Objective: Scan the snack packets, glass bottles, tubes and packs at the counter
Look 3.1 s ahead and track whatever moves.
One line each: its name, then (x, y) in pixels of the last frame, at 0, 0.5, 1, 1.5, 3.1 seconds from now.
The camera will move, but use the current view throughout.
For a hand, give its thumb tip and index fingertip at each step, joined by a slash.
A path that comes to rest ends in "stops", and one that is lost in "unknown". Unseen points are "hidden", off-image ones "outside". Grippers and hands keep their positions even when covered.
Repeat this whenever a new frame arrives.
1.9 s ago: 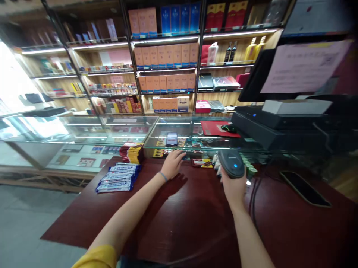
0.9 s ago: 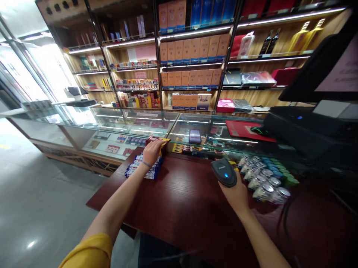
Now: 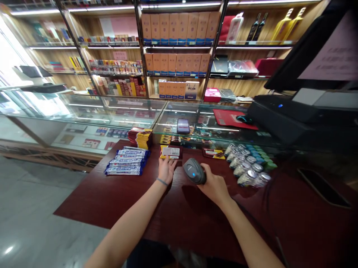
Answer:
dark gray barcode scanner: (194, 171) (196, 170) (222, 156) (261, 155) hidden
red and yellow snack packet: (170, 152) (171, 152) (185, 151) (220, 151) hidden
left hand: (168, 154)/(166, 154) (170, 155)/(167, 153) (182, 154)/(180, 150) (211, 155)/(213, 152) (167, 142)/(172, 135)
right hand: (198, 179)/(199, 167) (200, 178)/(201, 169) (220, 163)/(226, 158) (251, 158)/(255, 156) unknown

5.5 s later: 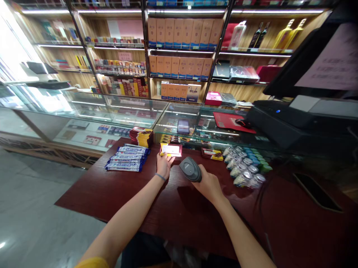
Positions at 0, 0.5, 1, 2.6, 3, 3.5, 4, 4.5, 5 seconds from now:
dark gray barcode scanner: hidden (205, 159) (227, 153) (256, 151) (240, 135) (203, 142) (200, 145) (197, 153) (192, 160)
red and yellow snack packet: (171, 150) (171, 150) (178, 150) (216, 151) stops
red and yellow snack packet: (142, 131) (142, 131) (142, 131) (142, 131) (142, 131) (142, 131) (150, 135) (168, 148) (167, 147)
left hand: (167, 152)/(164, 152) (168, 151)/(165, 152) (177, 153)/(172, 148) (213, 157)/(217, 150) (169, 139)/(169, 132) (149, 140)/(148, 132) (151, 138)/(147, 136) (166, 150)/(163, 150) (164, 150)/(161, 149)

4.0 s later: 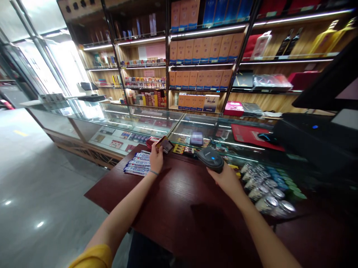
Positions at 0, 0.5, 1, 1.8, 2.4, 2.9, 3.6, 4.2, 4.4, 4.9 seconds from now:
dark gray barcode scanner: (211, 159) (209, 167) (203, 173) (246, 156) (317, 160) (330, 162) (289, 154) (211, 161) (206, 164) (208, 164)
red and yellow snack packet: (164, 144) (180, 158) (179, 158) (192, 156) (233, 167) stops
left hand: (164, 148)/(161, 145) (178, 160)/(175, 160) (176, 160)/(173, 159) (194, 158)/(191, 155) (232, 170)/(234, 166) (239, 177)/(239, 171) (215, 162)/(216, 154) (162, 148)/(163, 139) (160, 149)/(163, 140) (160, 145)/(163, 140)
right hand: (208, 167)/(210, 162) (208, 177)/(209, 167) (205, 184)/(205, 174) (241, 165)/(243, 159) (300, 167)/(309, 172) (312, 169)/(323, 175) (272, 160)/(279, 165) (208, 169)/(210, 161) (204, 172)/(206, 164) (205, 171)/(208, 162)

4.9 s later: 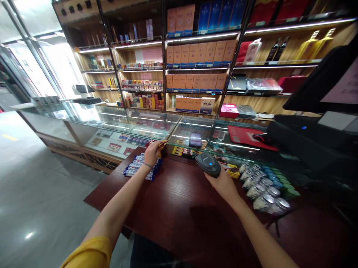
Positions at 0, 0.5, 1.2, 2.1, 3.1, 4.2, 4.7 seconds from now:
dark gray barcode scanner: (208, 165) (208, 166) (198, 174) (265, 157) (313, 163) (213, 166) (206, 168)
red and yellow snack packet: (162, 144) (176, 159) (177, 161) (219, 162) (248, 167) (228, 165) (228, 165)
left hand: (160, 147)/(163, 142) (174, 160)/(172, 160) (175, 162)/(173, 161) (209, 163)/(210, 158) (233, 176)/(241, 171) (165, 152)/(166, 143) (160, 151)/(165, 147)
right hand: (206, 172)/(208, 163) (205, 175)/(208, 167) (201, 184)/(201, 174) (259, 165)/(260, 159) (300, 169)/(310, 174) (206, 173)/(208, 166) (202, 175)/(204, 166)

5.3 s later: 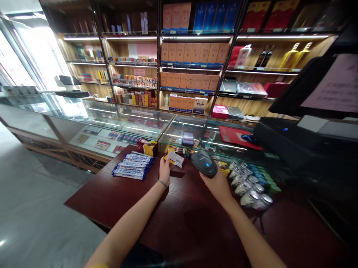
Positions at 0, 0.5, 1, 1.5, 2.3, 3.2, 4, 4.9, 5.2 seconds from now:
dark gray barcode scanner: (204, 164) (193, 170) (198, 166) (228, 157) (293, 157) (282, 154) (208, 159) (206, 160) (200, 164)
red and yellow snack packet: (175, 159) (174, 158) (172, 159) (182, 155) (225, 164) (222, 163) stops
red and yellow snack packet: (148, 143) (148, 143) (148, 143) (148, 143) (148, 143) (148, 143) (153, 142) (163, 148) (171, 157)
left hand: (169, 157)/(168, 156) (168, 160)/(166, 159) (171, 161)/(166, 158) (182, 154)/(178, 152) (224, 171)/(228, 170) (216, 161)/(220, 155) (155, 148)/(157, 140) (160, 150)/(155, 147) (168, 161)/(166, 158)
right hand: (200, 172)/(204, 162) (195, 181)/(196, 172) (199, 177)/(200, 167) (224, 165)/(226, 158) (282, 165)/(285, 166) (268, 160)/(274, 165) (202, 165)/(207, 171) (200, 167)/(204, 167) (199, 172)/(201, 163)

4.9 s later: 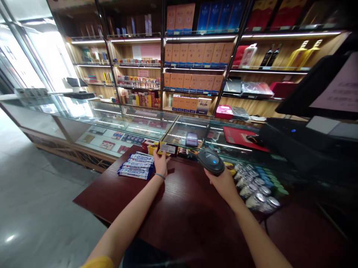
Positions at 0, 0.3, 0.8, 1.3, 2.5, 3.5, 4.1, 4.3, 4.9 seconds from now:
dark gray barcode scanner: (211, 162) (204, 165) (197, 171) (203, 166) (307, 159) (295, 157) (213, 161) (202, 165) (205, 164)
red and yellow snack packet: (167, 149) (175, 158) (175, 159) (175, 157) (230, 165) (227, 164) stops
red and yellow snack packet: (150, 144) (150, 144) (150, 144) (150, 144) (150, 144) (150, 144) (150, 144) (150, 144) (160, 145)
left hand: (164, 151)/(159, 148) (172, 161)/(170, 159) (172, 161)/(170, 158) (175, 162)/(170, 158) (231, 173)/(236, 171) (217, 165)/(224, 157) (160, 152)/(164, 143) (157, 153)/(160, 145) (161, 152)/(163, 146)
right hand: (205, 169)/(209, 168) (203, 173)/(205, 164) (199, 181)/(199, 173) (204, 176)/(205, 166) (292, 166)/(299, 171) (277, 162)/(282, 173) (206, 168)/(208, 167) (197, 171)/(199, 166) (199, 171)/(203, 164)

